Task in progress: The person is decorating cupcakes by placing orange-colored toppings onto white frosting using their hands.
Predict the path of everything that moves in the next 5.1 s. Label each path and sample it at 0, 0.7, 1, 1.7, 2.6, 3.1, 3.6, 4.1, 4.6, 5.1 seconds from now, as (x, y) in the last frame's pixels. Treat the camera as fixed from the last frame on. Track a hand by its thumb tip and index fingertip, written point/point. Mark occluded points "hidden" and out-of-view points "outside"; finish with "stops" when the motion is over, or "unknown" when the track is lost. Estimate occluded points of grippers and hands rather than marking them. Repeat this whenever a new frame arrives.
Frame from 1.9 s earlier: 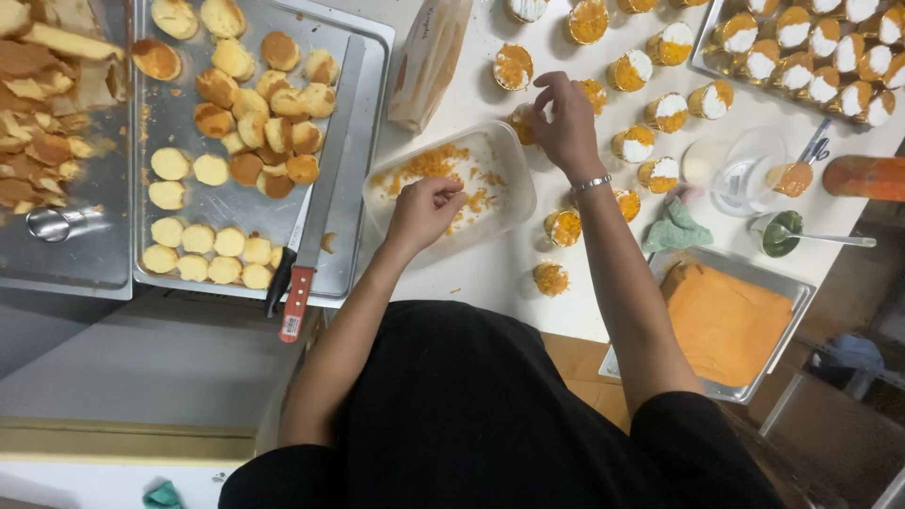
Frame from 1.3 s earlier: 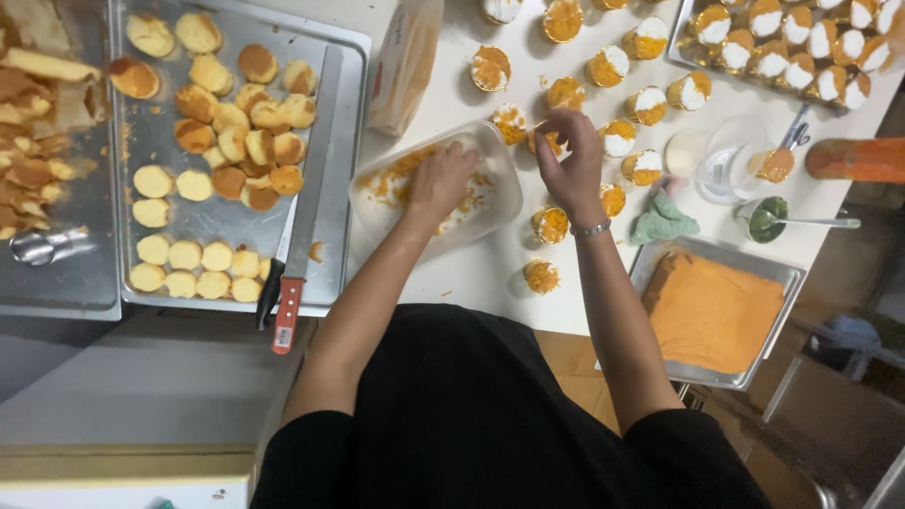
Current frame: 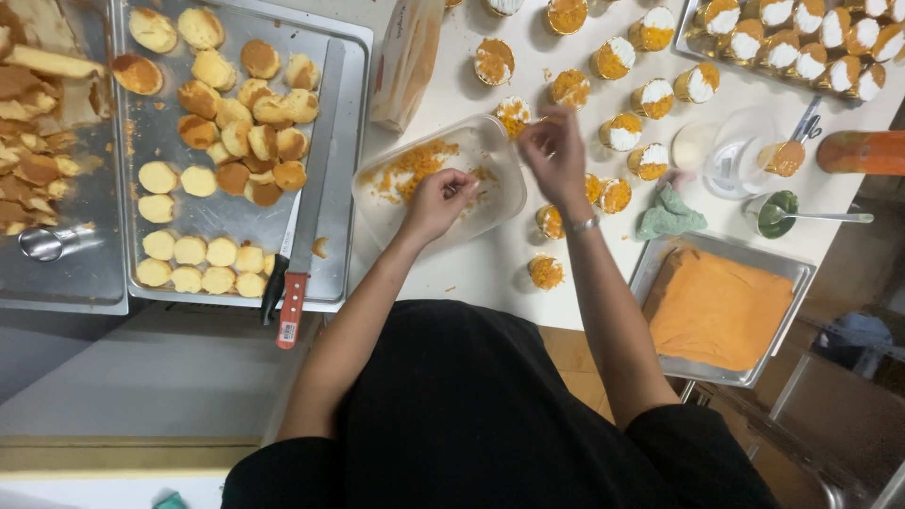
pinch of orange topping: (522, 139) (525, 117) hidden hidden hidden hidden hidden hidden hidden hidden
pinch of orange topping: hidden hidden hidden (492, 175) (527, 106) (525, 110) hidden hidden hidden hidden
pinch of orange topping: hidden hidden hidden hidden hidden hidden hidden (523, 157) (521, 145) (514, 108)
left hand: (476, 185)/(476, 187) (447, 189)/(453, 184) (470, 177)/(473, 174) (489, 179)/(487, 178) (504, 94)/(505, 95) (496, 102)/(505, 102) (492, 171)/(494, 171) (516, 163)/(513, 160) (515, 148)/(512, 150) (490, 150)/(486, 152)
right hand: (521, 139)/(539, 114) (531, 118)/(536, 93) (538, 126)/(546, 109) (497, 177)/(510, 154) (538, 111)/(550, 89) (537, 113)/(547, 91) (547, 137)/(556, 121) (534, 162)/(549, 140) (531, 147)/(549, 126) (522, 103)/(533, 84)

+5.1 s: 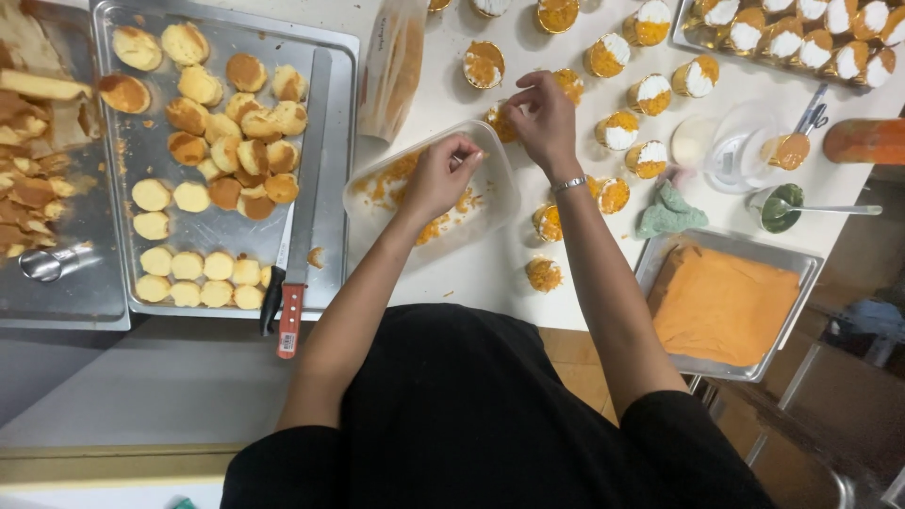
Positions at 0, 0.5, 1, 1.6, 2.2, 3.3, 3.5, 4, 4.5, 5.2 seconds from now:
pinch of orange topping: (503, 110) (503, 132) (514, 123) (519, 119) (523, 114) hidden hidden hidden hidden hidden
left hand: (480, 156)/(477, 157) (485, 141)/(485, 145) (481, 137)/(478, 141) (475, 138)/(471, 143) (520, 111)/(515, 112) (493, 104)/(497, 102) (505, 112)/(505, 106) stops
right hand: (512, 105)/(522, 86) (508, 134)/(523, 109) (521, 122)/(533, 100) (527, 92)/(533, 75) (529, 118)/(548, 90) (535, 120)/(542, 99) (537, 124)/(550, 102) (535, 127)/(545, 106) (542, 123)/(547, 103) (529, 125)/(541, 107)

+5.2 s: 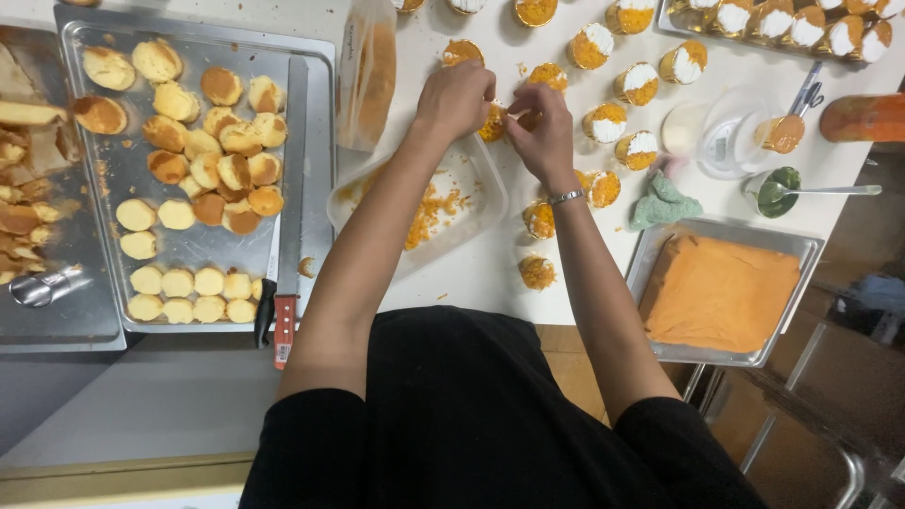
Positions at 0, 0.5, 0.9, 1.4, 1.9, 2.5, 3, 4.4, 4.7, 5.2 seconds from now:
left hand: (485, 102)/(485, 99) (484, 110)/(486, 107) (480, 107)/(483, 105) (477, 104)/(488, 101) (468, 97)/(482, 91) (466, 96)/(480, 86) (434, 176)/(420, 187) (442, 208)/(443, 206) (444, 218)/(440, 217) (446, 222)/(442, 221)
right hand: (506, 115)/(517, 96) (498, 112)/(512, 86) (509, 109)/(524, 84) (507, 113)/(518, 86) (531, 113)/(517, 86) (536, 114)/(522, 88) (543, 131)/(546, 121) (463, 206)/(475, 188) (462, 216)/(477, 193) (458, 218)/(475, 198)

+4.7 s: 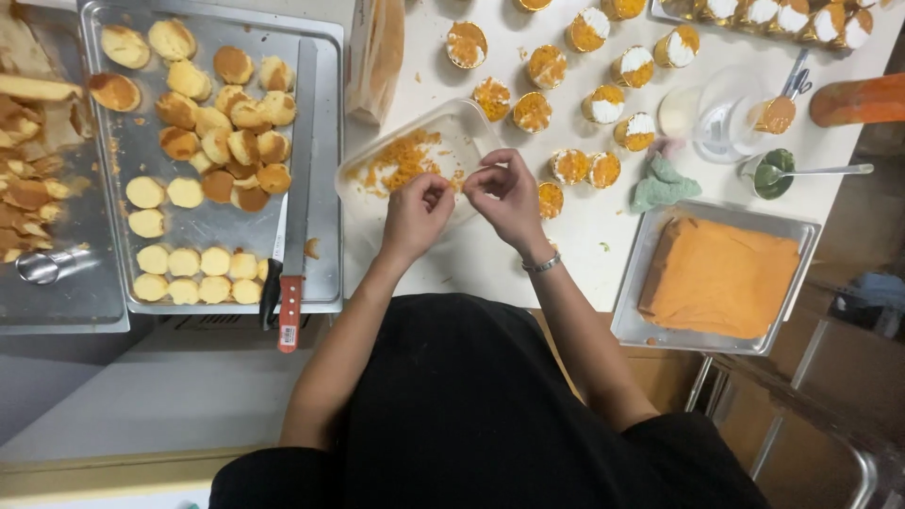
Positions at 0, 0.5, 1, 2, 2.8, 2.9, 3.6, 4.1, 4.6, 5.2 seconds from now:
pinch of orange topping: (458, 185) (458, 186) (458, 191) (461, 196) (462, 195) (476, 188) (611, 27) (604, 19) hidden hidden
left hand: (452, 192)/(448, 191) (453, 194)/(449, 193) (453, 199)/(447, 195) (457, 203)/(455, 196) (455, 199)/(454, 198) (456, 198)/(454, 196) (438, 201)/(431, 190) (436, 197)/(429, 186) (426, 195)/(427, 189) (462, 191)/(463, 187)
right hand: (469, 188)/(484, 165) (466, 189)/(482, 169) (463, 194)/(478, 172) (467, 196)/(480, 169) (469, 196)/(486, 162) (479, 190)/(497, 157) (613, 24)/(640, 2) (608, 15)/outside (606, 46)/(617, 35) (474, 187)/(484, 163)

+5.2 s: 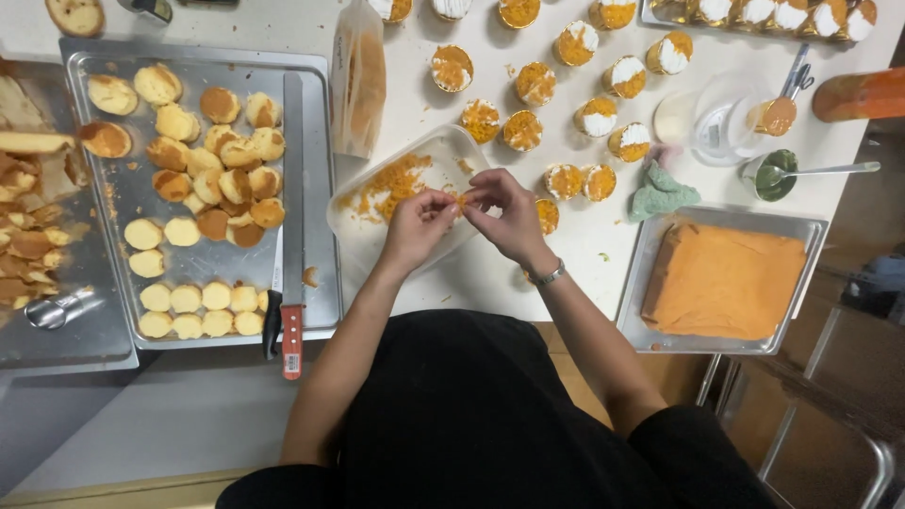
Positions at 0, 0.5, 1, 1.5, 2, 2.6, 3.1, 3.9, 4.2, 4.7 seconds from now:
pinch of orange topping: (461, 201) (461, 203) (599, 88) (593, 34) hidden hidden hidden hidden hidden hidden
pinch of orange topping: hidden hidden hidden hidden hidden (451, 192) (600, 57) (600, 32) hidden hidden
left hand: (454, 210)/(456, 205) (453, 207)/(453, 205) (425, 209)/(425, 208) (423, 209)/(422, 206) (426, 209)/(425, 207) (447, 201)/(450, 198) (424, 217)/(425, 210) (415, 217)/(413, 209) (419, 206)/(418, 206) (441, 199)/(439, 200)
right hand: (465, 208)/(474, 184) (466, 206)/(482, 181) (603, 77)/(620, 66) (599, 33)/(614, 8) (623, 33)/(619, 11) (459, 198)/(466, 171) (606, 55)/(625, 33) (606, 35)/(619, 13) (580, 72)/(589, 60) (471, 189)/(477, 171)

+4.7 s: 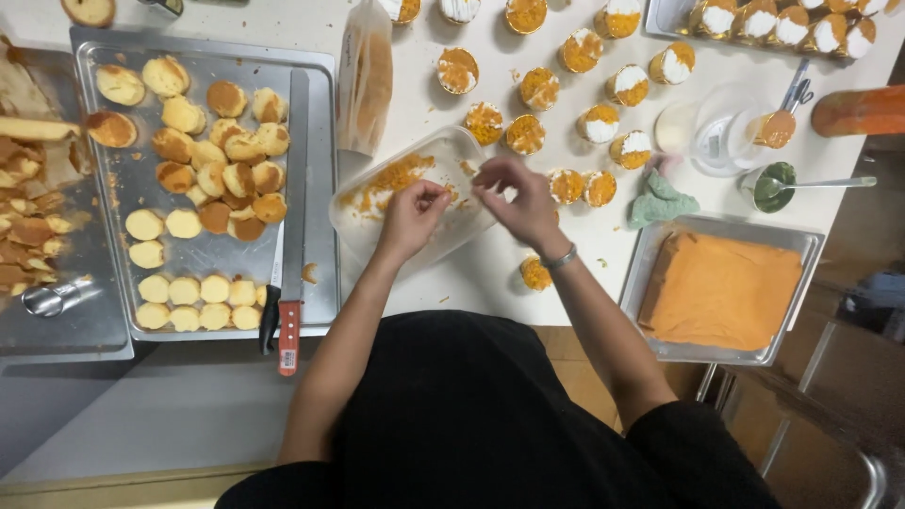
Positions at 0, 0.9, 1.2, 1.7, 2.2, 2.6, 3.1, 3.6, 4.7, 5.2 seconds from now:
pinch of orange topping: (474, 185) (583, 43) (579, 39) (590, 37) hidden hidden hidden hidden hidden hidden
pinch of orange topping: hidden hidden hidden hidden hidden hidden hidden (441, 212) (540, 92) (539, 91)
left hand: (445, 200)/(443, 201) (420, 220)/(420, 217) (419, 219)/(416, 215) (420, 219)/(417, 216) (420, 214)/(415, 211) (415, 219)/(412, 203) (416, 218)/(411, 214) (435, 213)/(434, 211) stops
right hand: (476, 191)/(482, 173) (591, 42)/(608, 27) (584, 35)/(599, 22) (608, 33)/(602, 18) (629, 64)/(608, 32) (626, 63)/(605, 27) (578, 103)/(571, 76) (448, 209)/(448, 186) (545, 91)/(552, 70) (551, 101)/(546, 74)

